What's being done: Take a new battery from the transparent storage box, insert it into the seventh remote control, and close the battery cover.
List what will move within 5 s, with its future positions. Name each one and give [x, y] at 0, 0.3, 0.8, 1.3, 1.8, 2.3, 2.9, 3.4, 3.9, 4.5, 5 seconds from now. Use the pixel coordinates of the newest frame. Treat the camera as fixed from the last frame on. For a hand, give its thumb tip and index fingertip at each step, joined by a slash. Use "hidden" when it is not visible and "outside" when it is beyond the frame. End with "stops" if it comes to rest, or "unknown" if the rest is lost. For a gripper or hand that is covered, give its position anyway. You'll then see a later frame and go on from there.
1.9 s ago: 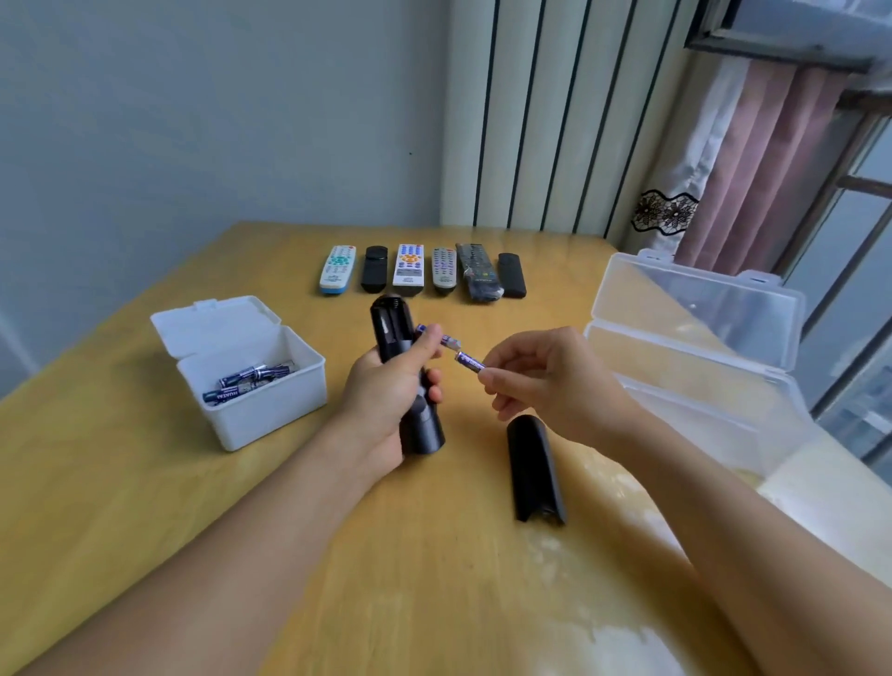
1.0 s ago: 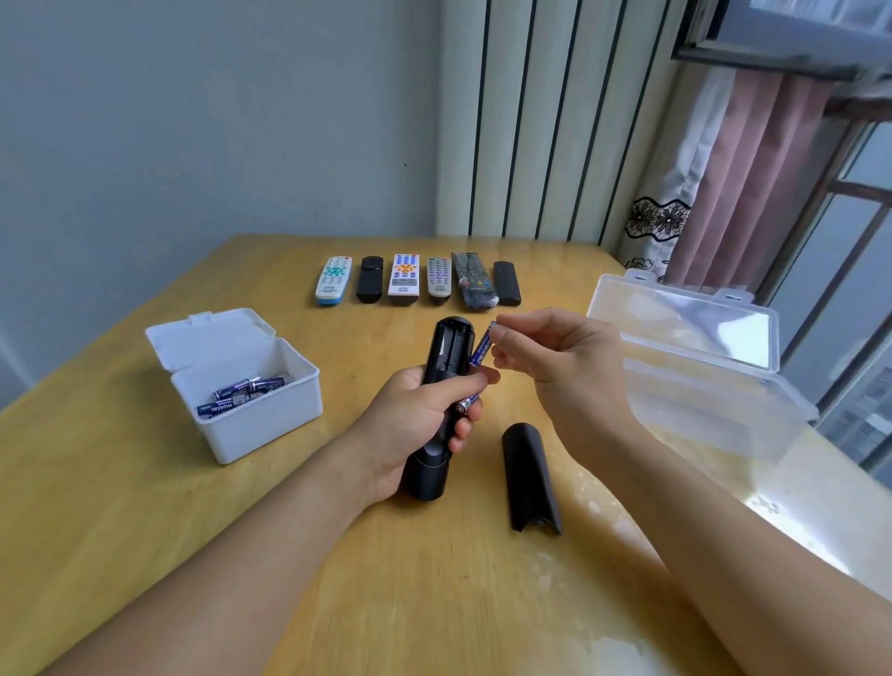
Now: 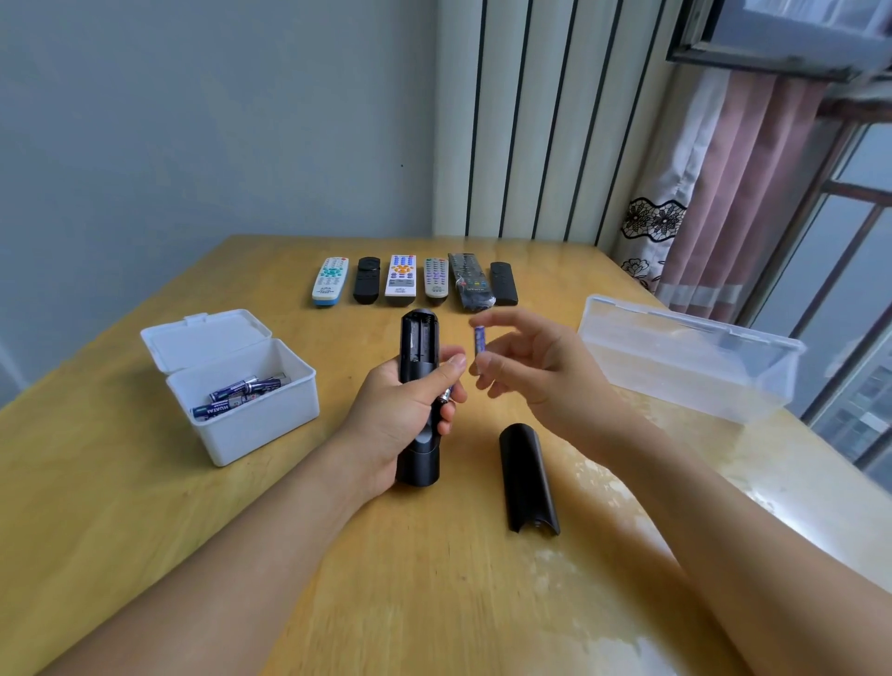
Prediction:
black remote control: [418, 397] [437, 407] [444, 414] [443, 421] [449, 426] [418, 399] [437, 416] [432, 413] [435, 411] [423, 413] [436, 421]
black battery cover: [528, 478] [528, 478] [528, 478] [528, 478] [528, 478] [528, 478] [528, 478] [528, 478] [528, 478] [528, 478] [497, 386]
blue battery: [479, 342] [481, 332] [471, 333] [452, 363] [466, 367] [404, 344] [443, 350] [442, 351] [437, 352] [435, 353] [454, 365]
blue battery: [446, 393] [465, 410] [472, 419] [471, 420] [477, 430] [446, 377] hidden hidden [448, 356] [446, 354] [466, 368]
left hand: [466, 358]/[466, 354] [490, 373]/[483, 372] [497, 382]/[485, 370] [496, 387]/[495, 370] [505, 397]/[495, 392] [455, 349]/[457, 349] [476, 348]/[475, 367] [469, 363]/[478, 378] [463, 359]/[472, 366] [452, 366]/[462, 378] [439, 354]/[489, 379]
right hand: [479, 358]/[470, 328] [475, 338]/[492, 318] [465, 338]/[476, 313] [451, 353]/[453, 335] [462, 355]/[470, 324] [441, 392]/[442, 355] [451, 387]/[452, 351] [453, 379]/[454, 351] [464, 376]/[445, 343] [490, 448]/[494, 403] [503, 352]/[505, 344]

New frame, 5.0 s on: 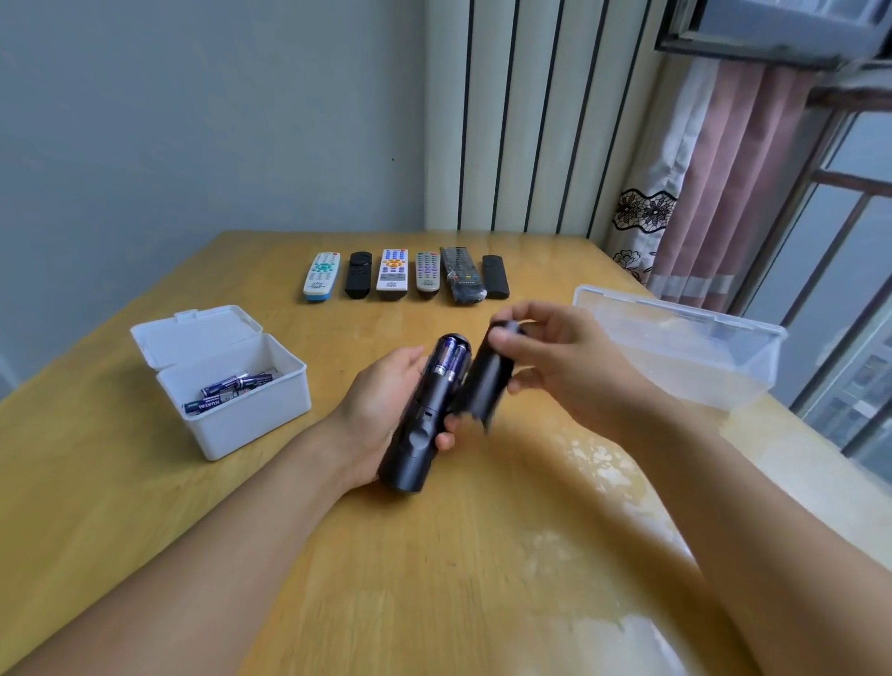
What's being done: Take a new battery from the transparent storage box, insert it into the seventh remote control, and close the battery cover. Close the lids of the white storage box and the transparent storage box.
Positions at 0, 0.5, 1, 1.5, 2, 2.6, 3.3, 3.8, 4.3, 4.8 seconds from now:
black remote control: [426, 413] [445, 418] [445, 413] [477, 372] [484, 347] [470, 351] [455, 356] [366, 234] [278, 269] [284, 272]
black battery cover: [485, 376] [484, 350] [470, 357] [503, 333] [509, 328] [491, 336] [467, 344] hidden hidden hidden
white storage box: [234, 394] [234, 394] [234, 394] [234, 394] [234, 394] [234, 394] [234, 394] [234, 394] [262, 398] [239, 396]
left hand: [429, 346]/[478, 370] [461, 365]/[505, 382] [459, 350]/[500, 370] [472, 351]/[501, 380] [476, 373]/[483, 356] [469, 360]/[477, 353] [456, 364]/[457, 364] [228, 251]/[218, 241] [190, 323]/[183, 308] [254, 367]/[270, 346]
right hand: [491, 343]/[493, 335] [480, 325]/[484, 313] [475, 325]/[476, 317] [508, 306]/[512, 297] [546, 289]/[535, 303] [523, 300]/[512, 301] [502, 317]/[500, 302] [387, 255]/[392, 250] [286, 278]/[288, 280] [279, 326]/[260, 335]

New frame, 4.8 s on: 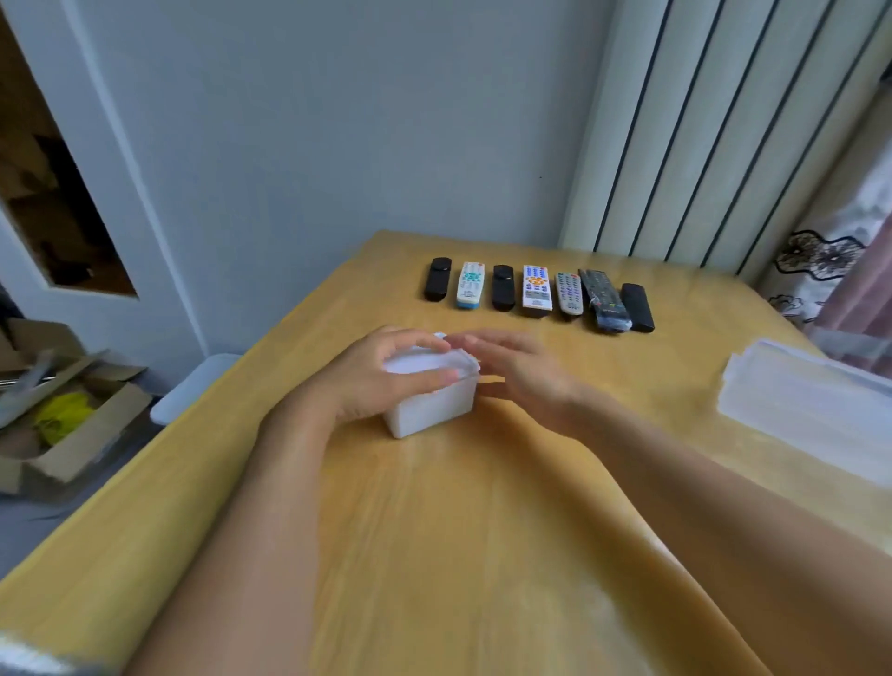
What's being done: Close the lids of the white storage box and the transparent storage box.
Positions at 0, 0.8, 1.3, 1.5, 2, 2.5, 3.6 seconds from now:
white storage box: [431, 392] [590, 409] [569, 392] [565, 389] [605, 406] [605, 406] [734, 380]
transparent storage box: [815, 411] [744, 401] [662, 405] [660, 407] [668, 410] [670, 408] [721, 433]
left hand: [460, 373]/[459, 353] [709, 436]/[663, 334] [628, 428]/[632, 365] [628, 426]/[630, 398] [787, 398]/[716, 289] [787, 506]/[762, 401] [694, 382]/[728, 356]
right hand: [466, 336]/[443, 340] outside [803, 446]/[797, 456] [808, 450]/[797, 456] outside/[875, 488] [826, 532]/[849, 390] [852, 482]/[823, 448]

